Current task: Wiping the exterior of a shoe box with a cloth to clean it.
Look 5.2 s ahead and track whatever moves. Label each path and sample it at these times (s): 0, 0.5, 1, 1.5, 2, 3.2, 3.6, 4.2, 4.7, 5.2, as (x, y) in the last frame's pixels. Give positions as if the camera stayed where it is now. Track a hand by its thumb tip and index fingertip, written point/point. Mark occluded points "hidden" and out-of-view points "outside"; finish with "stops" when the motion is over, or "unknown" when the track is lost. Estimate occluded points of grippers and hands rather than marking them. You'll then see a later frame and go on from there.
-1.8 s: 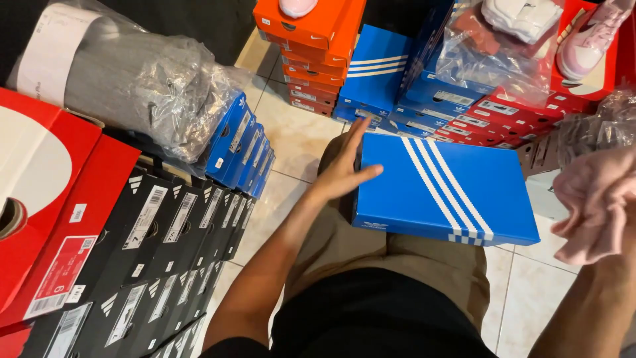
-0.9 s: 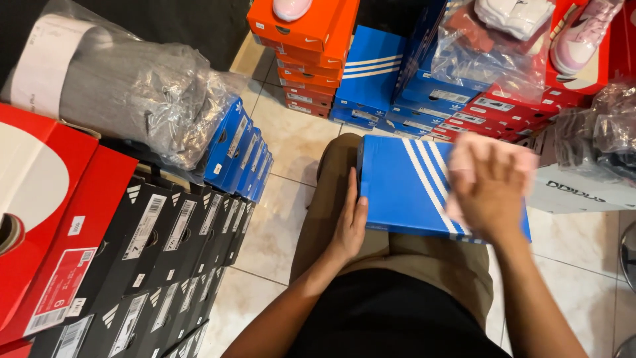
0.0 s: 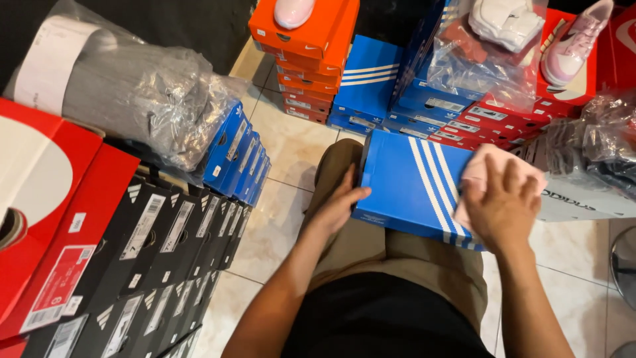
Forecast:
blue Adidas shoe box: (433, 189) (438, 190) (454, 176) (458, 192) (480, 218) (435, 212) (416, 174) (419, 168) (414, 166) (405, 179)
pink cloth: (494, 174) (507, 182) (542, 187) (394, 172) (399, 198) (573, 165) (500, 203) (509, 191) (533, 148) (405, 150)
left hand: (369, 186)/(352, 164) (391, 181)/(378, 169) (383, 165)/(386, 175) (380, 197)/(351, 152) (371, 261)/(353, 180) (363, 240)/(336, 177) (354, 185)/(337, 157) (351, 171)/(330, 146) (352, 168)/(338, 141) (352, 169)/(340, 141)
right hand: (465, 178)/(486, 153) (507, 192)/(510, 169) (542, 194)/(539, 192) (390, 199)/(391, 163) (390, 199)/(378, 162) (572, 158)/(549, 132) (504, 203)/(481, 156) (529, 183)/(513, 168) (577, 157)/(591, 125) (417, 164)/(407, 130)

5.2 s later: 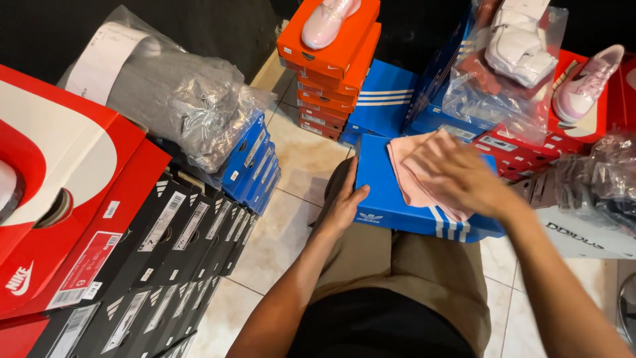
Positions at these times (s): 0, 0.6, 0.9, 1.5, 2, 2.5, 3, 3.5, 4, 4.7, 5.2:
blue Adidas shoe box: (417, 199) (473, 194) (424, 189) (419, 183) (459, 192) (424, 182) (470, 194) (465, 194) (428, 183) (424, 182) (453, 190)
pink cloth: (419, 171) (416, 169) (468, 175) (455, 175) (400, 162) (471, 181) (425, 165) (420, 158) (480, 172) (479, 173) (403, 156)
left hand: (366, 185)/(356, 158) (397, 173)/(373, 149) (400, 167)/(374, 143) (406, 174)/(373, 137) (395, 170)/(368, 133) (384, 156)/(371, 133) (381, 150)/(369, 138) stops
right hand: (430, 184)/(422, 152) (403, 186)/(403, 155) (446, 178)/(460, 159) (431, 179)/(439, 157) (383, 171)/(387, 147) (444, 178)/(462, 160) (403, 167)/(402, 146) (396, 160)/(403, 140) (450, 169)/(462, 153) (448, 168)/(463, 150) (385, 165)/(384, 144)

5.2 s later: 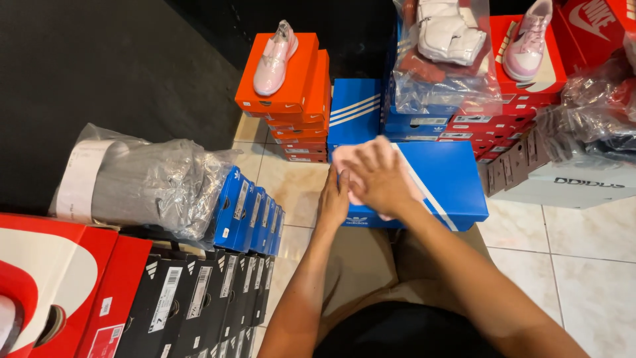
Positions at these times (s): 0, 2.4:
blue Adidas shoe box: (425, 183) outside
pink cloth: (366, 167) (473, 206)
left hand: (345, 169)/(334, 162) (579, 63)/(564, 65)
right hand: (352, 181)/(347, 161) (470, 156)/(454, 131)

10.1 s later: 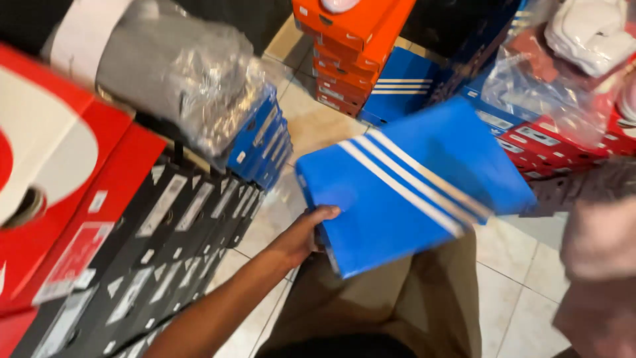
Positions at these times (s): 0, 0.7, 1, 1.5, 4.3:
pink cloth: (433, 208) (427, 249) (505, 271) (453, 244) (451, 238)
blue Adidas shoe box: (409, 185) (469, 297) (440, 292) (423, 295) (433, 261)
left hand: (339, 210)/(337, 201) (387, 263)/(368, 216) (396, 264)/(367, 207) (396, 260)/(361, 199) (372, 209)/(360, 181)

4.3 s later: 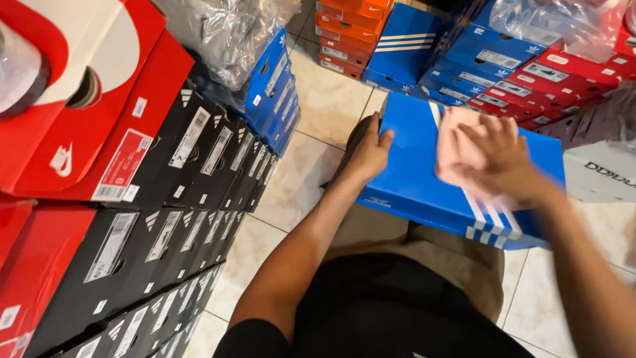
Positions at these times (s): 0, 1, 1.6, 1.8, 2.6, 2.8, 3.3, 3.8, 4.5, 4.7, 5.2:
pink cloth: (469, 151) (495, 195) (409, 198) (463, 221) (451, 214) (419, 199) (582, 267) (435, 131) (575, 251) (564, 238) (594, 231)
blue Adidas shoe box: (452, 177) (457, 164) (471, 159) (466, 157) (467, 155) (468, 156) (470, 164) (495, 195) (486, 192) (479, 190) (471, 187)
left hand: (391, 133)/(376, 111) (391, 126)/(380, 105) (415, 128)/(389, 99) (415, 129)/(389, 99) (414, 123)/(390, 93) (412, 123)/(390, 92) (411, 128)/(401, 98) (446, 136)/(423, 97) (505, 212)/(491, 159) (512, 228)/(507, 175) (502, 235)/(505, 183)
right hand: (469, 164)/(455, 131) (480, 226)/(490, 182) (413, 220)/(390, 204) (460, 247)/(440, 223) (455, 227)/(423, 215) (400, 216)/(380, 199) (587, 285)/(564, 261) (384, 162)/(399, 121) (557, 269)/(579, 225) (573, 209)/(554, 212) (561, 106)/(555, 115)

